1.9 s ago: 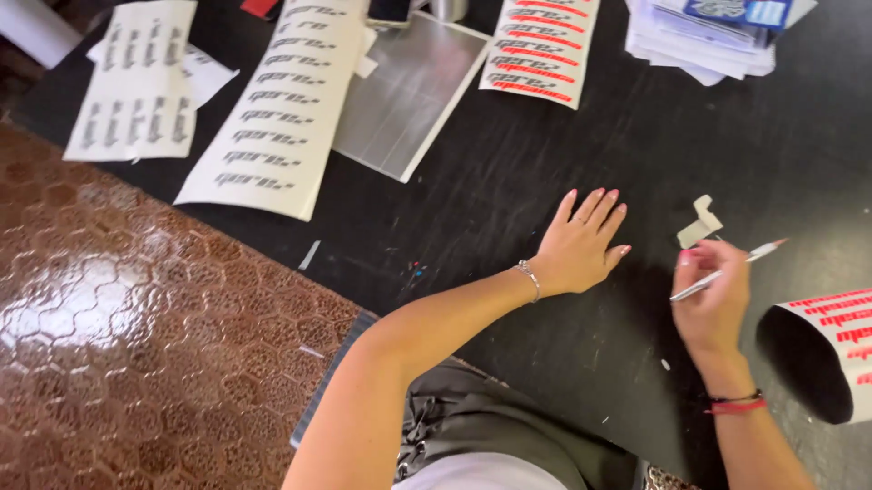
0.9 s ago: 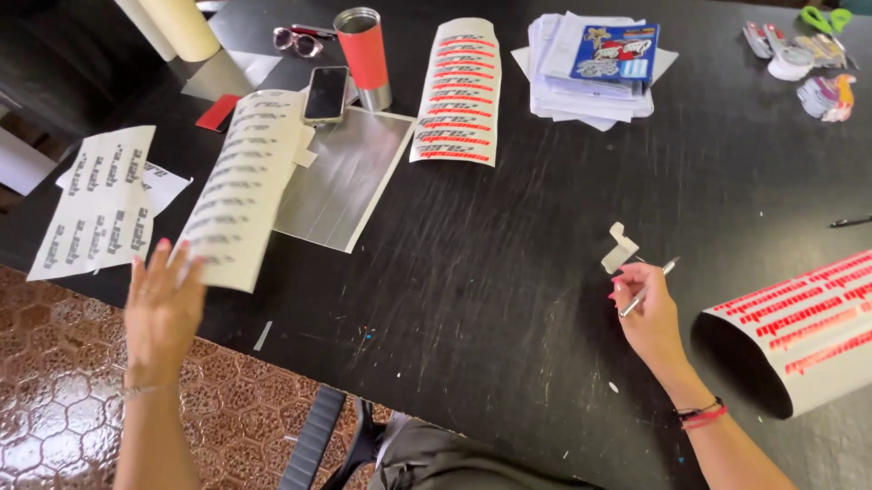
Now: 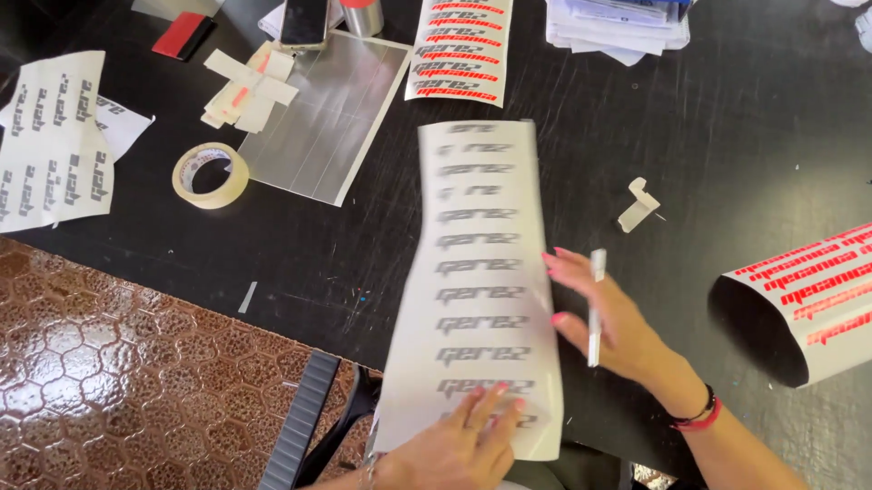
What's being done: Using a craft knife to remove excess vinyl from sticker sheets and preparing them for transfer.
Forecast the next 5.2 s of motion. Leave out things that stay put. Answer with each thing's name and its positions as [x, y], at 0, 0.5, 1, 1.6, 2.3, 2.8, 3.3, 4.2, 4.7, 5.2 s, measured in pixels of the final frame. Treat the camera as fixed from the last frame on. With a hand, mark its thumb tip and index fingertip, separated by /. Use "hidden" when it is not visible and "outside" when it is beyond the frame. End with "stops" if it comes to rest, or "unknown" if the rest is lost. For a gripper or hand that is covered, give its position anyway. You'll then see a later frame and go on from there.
long white sheet with grey 'gerez' lettering: [477, 283] [533, 257] [538, 245] [536, 246] [544, 210] stops
silver craft knife: [595, 306] [582, 294] [583, 291] [583, 292] [580, 291] [579, 289] [579, 274] [691, 205] [692, 213] [684, 218]
sheet with grey and red 'gerez mecanica' stickers: [463, 27] [466, 17] [470, 3] [440, 20] [445, 11] [445, 11] [445, 11] [445, 11] hidden hidden
red and steel tumbler: [360, 12] [360, 12] [360, 12] [360, 12] outside outside outside hidden hidden hidden
left hand: [508, 450]/[503, 435] [490, 124]/[468, 85] [451, 85]/[475, 63] [380, 99]/[411, 77] outside outside [512, 191]/[522, 163] [540, 282]/[542, 210] [566, 256]/[561, 167] [545, 229]/[547, 167]
right hand: [557, 319]/[552, 274] [539, 319]/[537, 273] [544, 311]/[542, 272] [545, 309]/[544, 276] [540, 307]/[541, 273] [539, 305]/[541, 272] [542, 286]/[544, 252] [650, 197]/[661, 190] [670, 191]/[666, 196] [671, 189]/[666, 194]

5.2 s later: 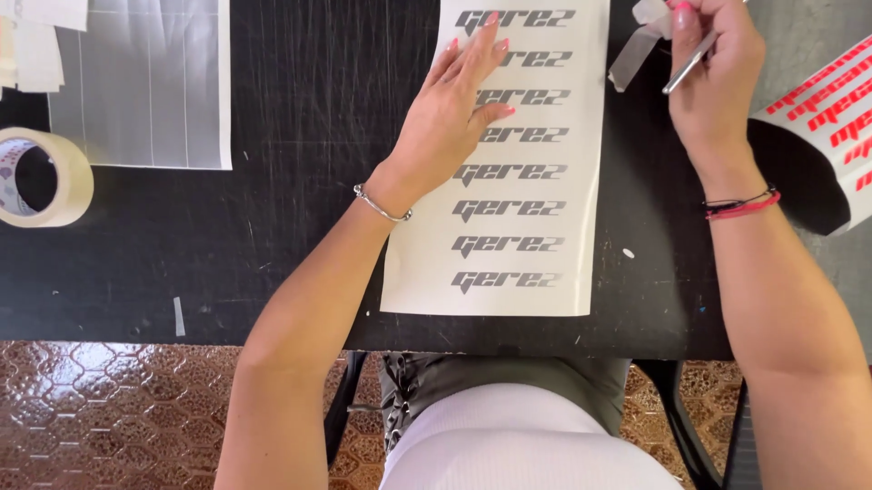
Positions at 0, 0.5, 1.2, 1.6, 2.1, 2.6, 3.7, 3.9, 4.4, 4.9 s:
long white sheet with grey 'gerez' lettering: [510, 98] [510, 98] [510, 98] [510, 98] [510, 98] [510, 98] [510, 98] [510, 98] [477, 99] [514, 90]
silver craft knife: [703, 48] [705, 51] [700, 48] [713, 60] [573, 268] [470, 282] [533, 283] [591, 299] [592, 299] [588, 312]
left hand: [510, 108]/[493, 19] [486, 96]/[495, 23] [484, 95]/[495, 29] [481, 94]/[497, 30] [464, 90]/[504, 36] [459, 92]/[500, 31] [459, 89]/[495, 30] [467, 89]/[493, 31] [538, 305]/[548, 247] [442, 240]/[423, 176]
right hand: [685, 4]/[676, 13] [691, 4]/[678, 21] [666, 24]/[683, 20] [719, 16]/outside [584, 266]/[558, 199] [449, 284]/[436, 245] [517, 283]/[495, 236] [571, 284]/[570, 239] [575, 290]/[570, 254] [583, 295]/[564, 259]

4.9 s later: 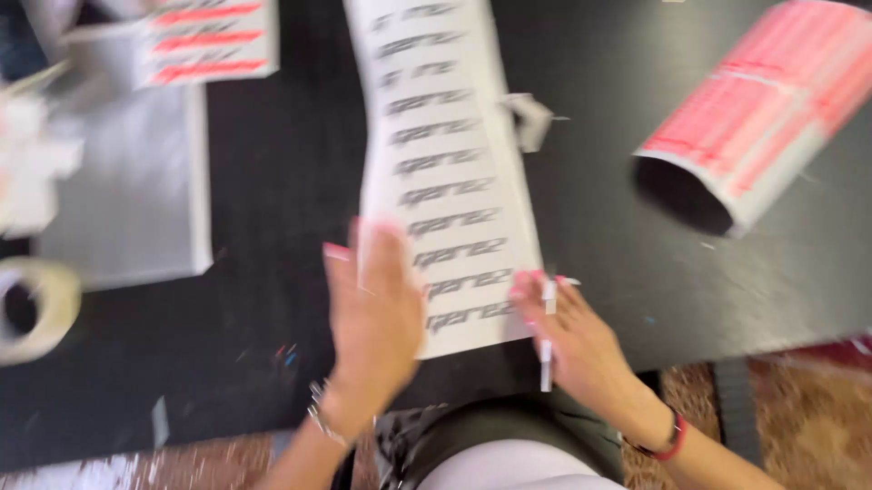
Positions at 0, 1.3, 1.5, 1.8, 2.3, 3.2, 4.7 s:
long white sheet with grey 'gerez' lettering: [441, 157] [472, 137] [447, 148] [417, 171] [401, 182] stops
silver craft knife: [548, 333] [424, 287] [463, 295] [639, 297] [603, 320] [447, 304] [416, 300]
right hand: [543, 320]/[517, 289] [418, 298]/[420, 244] [431, 313]/[446, 242] [601, 292]/[636, 248] [571, 312]/[562, 291] [433, 302]/[421, 252] [401, 285]/[389, 249]

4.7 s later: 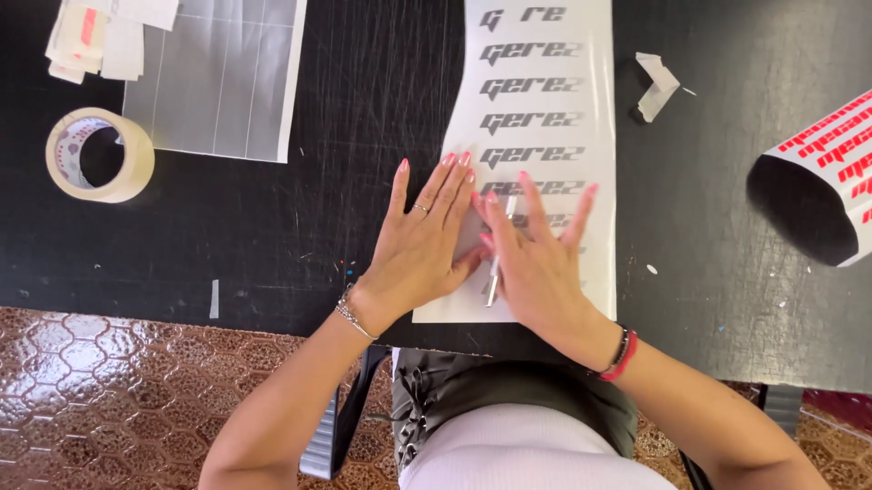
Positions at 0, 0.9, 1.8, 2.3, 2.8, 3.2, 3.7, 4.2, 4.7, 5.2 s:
silver craft knife: [500, 252] [607, 251] [589, 251] [582, 267] [496, 299] [615, 281] [603, 306] [644, 303] [643, 303] [582, 320]
left hand: [486, 253]/[472, 173] [496, 241]/[509, 178] [441, 238]/[436, 193] [438, 239]/[436, 192] [438, 237]/[436, 193] [434, 240]/[439, 194] [435, 241]/[441, 196] [437, 241]/[441, 196] [599, 317]/[593, 252] [474, 295]/[480, 256]
right hand: [487, 233]/[485, 192] [587, 238]/[586, 205] [603, 235]/[587, 202] [575, 257]/[544, 219] [533, 304]/[465, 247] [596, 285]/[562, 235] [613, 298]/[578, 243] [655, 312]/[602, 254] [649, 302]/[605, 256] [588, 323]/[548, 266]

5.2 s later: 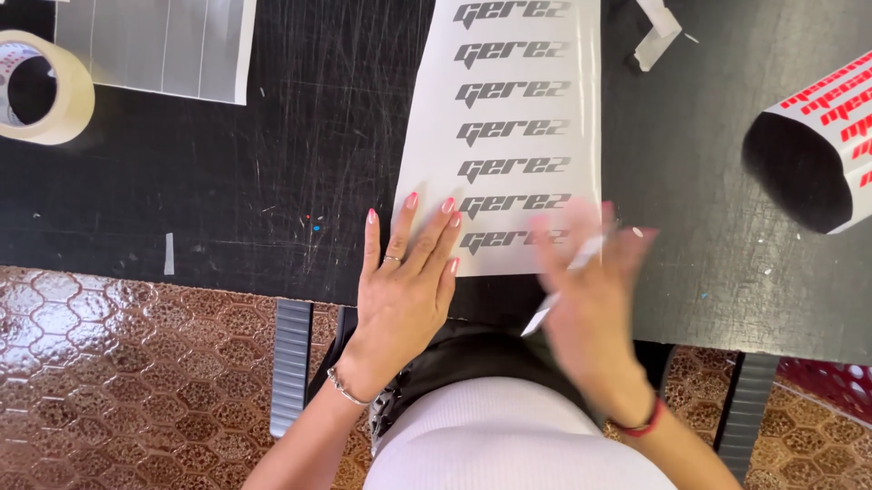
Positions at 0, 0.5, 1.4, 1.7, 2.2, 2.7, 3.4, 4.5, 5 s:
silver craft knife: [564, 286] [640, 301] [599, 207] [449, 35] outside outside hidden outside outside
left hand: [452, 257]/[459, 215] [442, 263]/[453, 220] [471, 35]/outside [456, 71]/outside [454, 46]/outside [457, 36]/outside [449, 24]/outside [457, 38]/[452, 6] [458, 35]/[450, 5]
right hand: [570, 289]/[532, 228] [654, 305]/[636, 243] [556, 184]/[538, 138] [409, 44]/outside outside outside outside outside outside

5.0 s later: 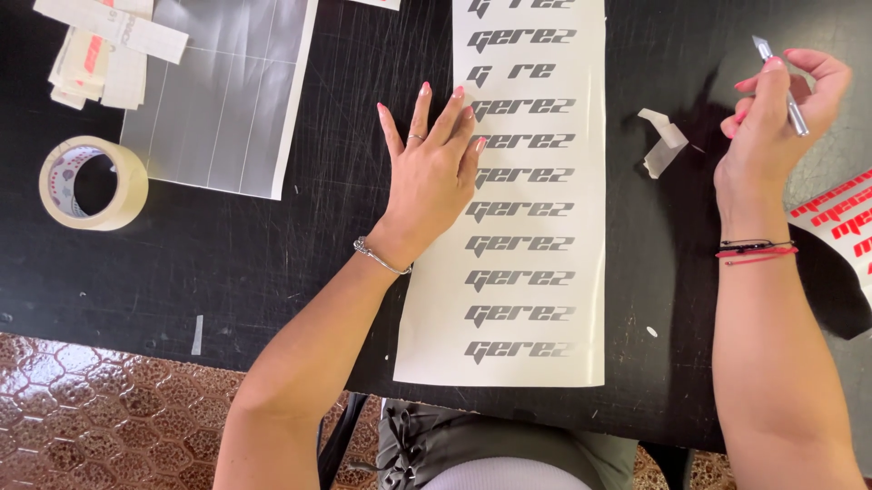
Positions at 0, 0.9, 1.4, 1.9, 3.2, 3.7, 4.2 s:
long white sheet with grey 'gerez' lettering: [515, 177] [515, 177] [515, 177] [515, 177] [530, 211] [531, 218] [531, 218]
left hand: [478, 142]/[471, 115] [491, 148]/[471, 115] [491, 149]/[471, 114] [491, 148]/[470, 112] [505, 189]/[478, 154] [539, 203]/[518, 142] [535, 203]/[519, 143]
right hand: [774, 68]/[786, 61] [771, 69]/[785, 61] [772, 67]/[785, 59] [766, 71]/[770, 72] [770, 59]/[771, 63] [766, 61]/[766, 61] [760, 66]/[764, 59]

